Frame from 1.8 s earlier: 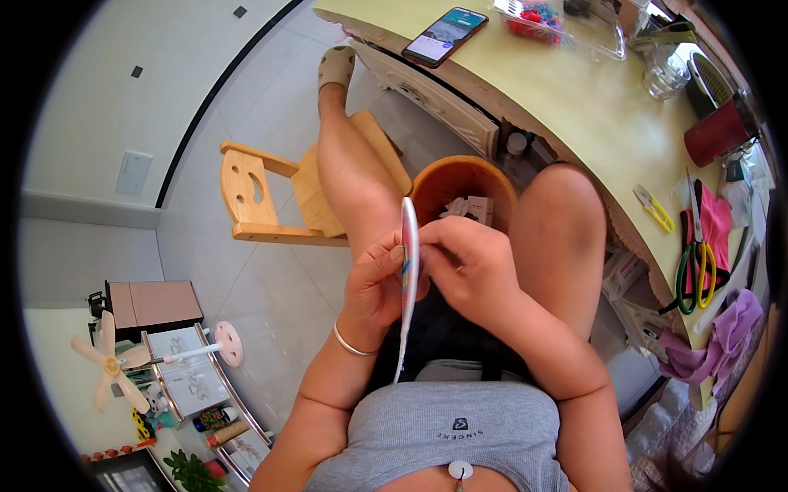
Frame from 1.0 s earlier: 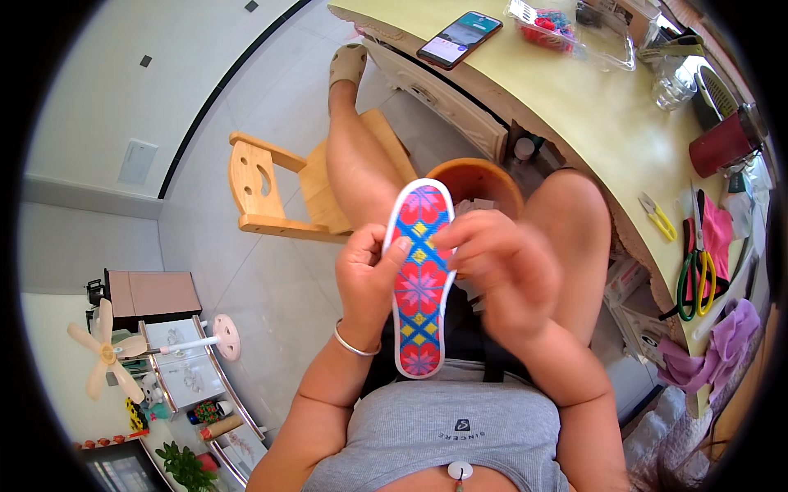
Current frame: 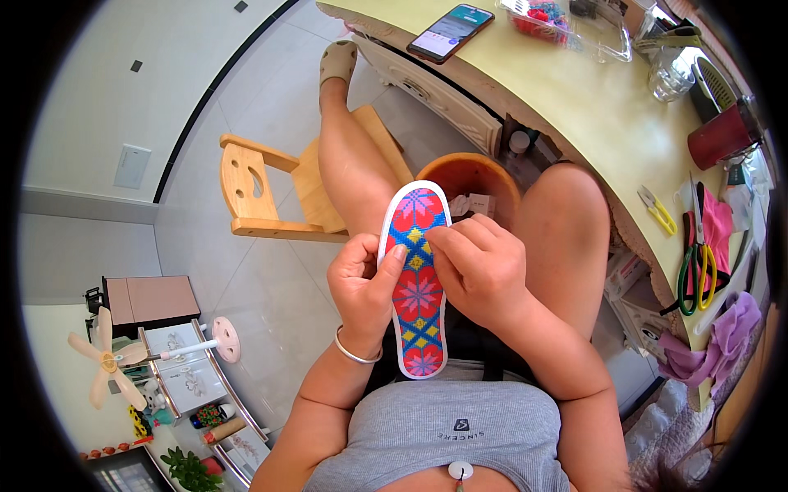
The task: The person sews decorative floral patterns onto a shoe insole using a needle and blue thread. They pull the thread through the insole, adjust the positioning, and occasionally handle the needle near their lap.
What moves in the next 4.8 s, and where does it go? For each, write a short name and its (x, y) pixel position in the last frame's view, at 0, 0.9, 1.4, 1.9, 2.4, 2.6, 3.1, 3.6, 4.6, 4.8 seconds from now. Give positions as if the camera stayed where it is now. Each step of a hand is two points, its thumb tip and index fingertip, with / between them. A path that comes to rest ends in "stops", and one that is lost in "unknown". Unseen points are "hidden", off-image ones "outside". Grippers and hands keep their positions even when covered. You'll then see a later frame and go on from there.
floral embroidered shoe insole: (417, 280) (418, 280) (422, 277) (422, 279) (423, 279) (422, 276) (422, 264) (438, 271) (372, 285) (370, 285)
sewing needle with blue thread: (426, 235) (422, 239) (430, 239) (440, 240) (434, 239) (434, 241) (436, 241) (471, 305) (393, 246) (395, 245)
left hand: (400, 245)/(394, 253) (408, 251)/(401, 259) (412, 251)/(405, 256) (408, 246)/(404, 251) (412, 249)/(406, 254) (414, 256)/(404, 260) (411, 253)/(402, 258) (411, 249)/(412, 240) (381, 236)/(387, 256) (376, 233)/(383, 256)
right hand: (440, 248)/(439, 237) (433, 260)/(439, 252) (441, 250)/(447, 248) (448, 250)/(460, 256) (444, 251)/(451, 253) (442, 254)/(451, 255) (439, 249)/(450, 247) (445, 235)/(434, 232) (428, 249)/(425, 244) (416, 255)/(419, 252)

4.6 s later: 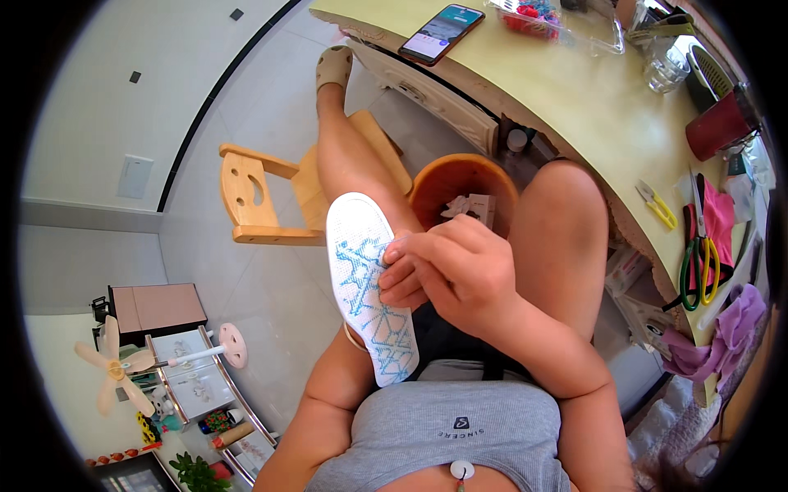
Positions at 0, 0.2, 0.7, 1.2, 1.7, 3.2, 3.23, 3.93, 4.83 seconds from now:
floral embroidered shoe insole: (369, 288) (369, 289) (370, 290) (421, 286) (427, 288) (386, 293) (386, 293) (431, 287) (392, 289)
sewing needle with blue thread: (387, 250) (389, 248) (395, 247) hidden hidden (415, 253) (415, 253) hidden (426, 254)
left hand: (377, 240)/(383, 259) (373, 237)/(380, 260) (374, 237)/(382, 262) (408, 244)/(415, 237) (413, 251)/(416, 246) (391, 233)/(399, 260) (390, 234)/(399, 261) (415, 247)/(417, 245) (397, 233)/(407, 257)
right hand: (422, 252)/(417, 247) (410, 258)/(412, 255) (414, 249)/(409, 246) (433, 241)/(424, 225) (436, 242)/(426, 229) (419, 255)/(424, 259) (419, 255)/(424, 259) (439, 235)/(428, 226) (427, 250)/(435, 252)

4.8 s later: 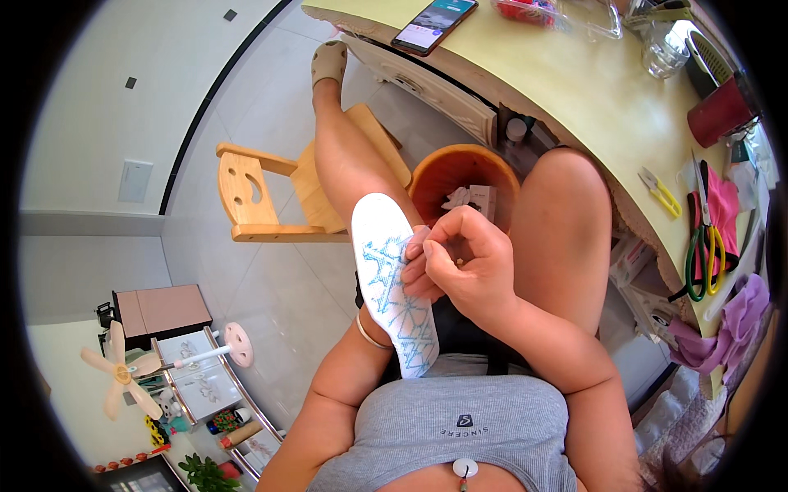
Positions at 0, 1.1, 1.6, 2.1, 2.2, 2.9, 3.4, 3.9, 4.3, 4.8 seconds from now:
floral embroidered shoe insole: (392, 284) (416, 271) (372, 262) (417, 275) (417, 277) (419, 273) (426, 270) (441, 278) (324, 274) (370, 288)
sewing needle with blue thread: (424, 247) (449, 208) (483, 194) (422, 236) (417, 238) (421, 243) (419, 244) (478, 290) (520, 183) (388, 247)
left hand: (395, 227)/(406, 251) (395, 231)/(397, 229) (346, 228)/(344, 238) (395, 240)/(391, 251) (396, 242)/(393, 254) (405, 251)/(396, 261) (408, 255)/(401, 255) (411, 254)/(418, 243) (296, 228)/(308, 238) (375, 242)/(384, 262)
right hand: (424, 244)/(433, 246) (460, 213)/(464, 203) (673, 176)/(664, 160) (438, 243)/(436, 236) (433, 245)/(431, 239) (434, 258)/(435, 250) (427, 251)/(437, 246) (444, 225)/(432, 225) (674, 152)/(667, 140) (411, 247)/(407, 247)

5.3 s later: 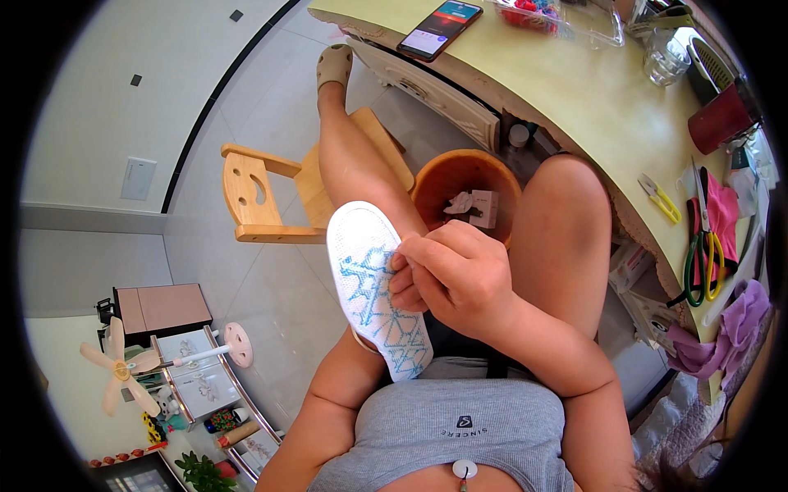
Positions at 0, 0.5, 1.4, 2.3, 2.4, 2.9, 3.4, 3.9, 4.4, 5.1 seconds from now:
floral embroidered shoe insole: (376, 290) (429, 282) (383, 269) (417, 282) (418, 282) (417, 283) (419, 284) (416, 264) (446, 289) (385, 285)
sewing needle with blue thread: (396, 251) (447, 225) (524, 186) (420, 235) (420, 236) (420, 238) (416, 243) (453, 291) (451, 229) (418, 234)
left hand: (383, 246)/(397, 259) (408, 246)/(412, 242) (355, 233)/(354, 241) (397, 247)/(394, 254) (398, 247)/(395, 254) (399, 248)/(395, 254) (409, 252)/(403, 260) (387, 247)/(389, 238) (416, 267)/(418, 262) (389, 235)/(399, 253)
right hand: (417, 255)/(414, 253) (433, 240)/(425, 232) (718, 178)/(714, 156) (437, 245)/(434, 236) (437, 245)/(433, 237) (439, 247)/(435, 238) (432, 256)/(430, 243) (461, 218)/(459, 209) (465, 203)/(460, 205) (445, 235)/(441, 230)

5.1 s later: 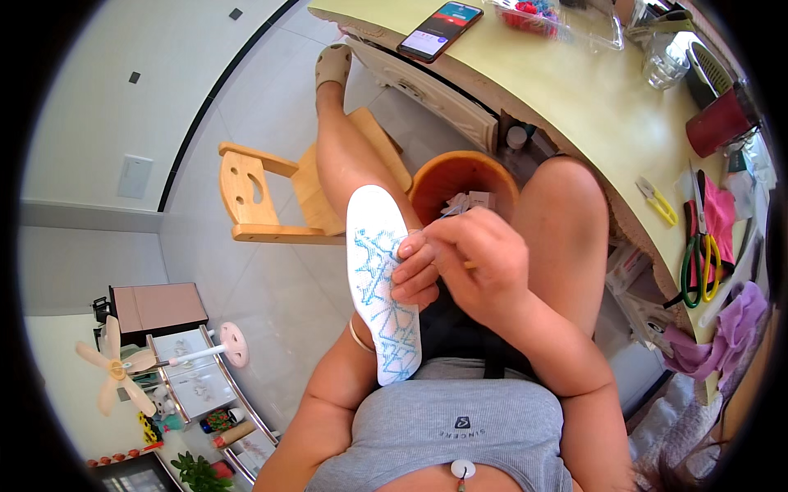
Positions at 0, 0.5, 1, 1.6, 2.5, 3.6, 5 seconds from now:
floral embroidered shoe insole: (383, 285) (380, 287) (418, 282) (424, 283) (402, 275) (413, 278) (413, 264)
sewing needle with blue thread: (416, 235) (405, 245) hidden hidden (434, 246) (419, 241) (411, 264)
left hand: (387, 236)/(397, 253) (385, 239)/(396, 260) (402, 240)/(410, 235) (404, 243)/(408, 242) (385, 241)/(377, 247) (395, 252)/(388, 258) (386, 249)/(386, 240)
right hand: (443, 235)/(439, 231) (425, 248)/(418, 248) (434, 237)/(428, 223) (434, 245)/(424, 223) (519, 221)/(507, 217) (433, 250)/(434, 244) (451, 227)/(447, 223)

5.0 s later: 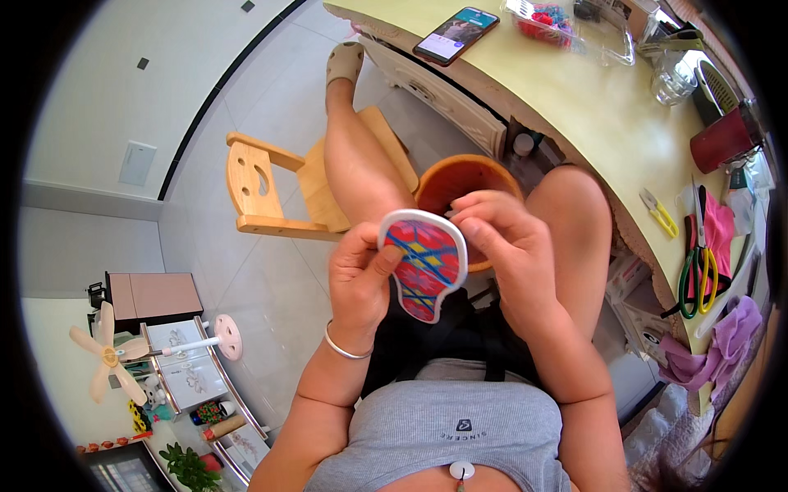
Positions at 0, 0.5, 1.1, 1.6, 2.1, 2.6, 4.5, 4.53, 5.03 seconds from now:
floral embroidered shoe insole: (424, 262) (376, 268) (371, 286) (375, 287) (383, 287) (424, 287) (395, 287) (395, 287) (433, 277)
sewing needle with blue thread: (421, 262) (458, 215) (394, 248) (399, 248) (405, 247) hidden (424, 255) (424, 256) (455, 243)
left hand: (398, 246)/(397, 238) (344, 239)/(356, 240) (375, 242)/(385, 257) (380, 240)/(389, 257) (384, 243)/(402, 257) (415, 248)/(421, 244) (399, 233)/(407, 260) (399, 233)/(408, 259) (414, 241)/(428, 242)
right hand: (463, 227)/(459, 224) (559, 177)/(553, 171) (424, 250)/(420, 244) (417, 257)/(417, 250) (429, 245)/(422, 240) (441, 243)/(431, 225) (438, 255)/(444, 254) (438, 254)/(444, 254) (439, 245)/(439, 243)

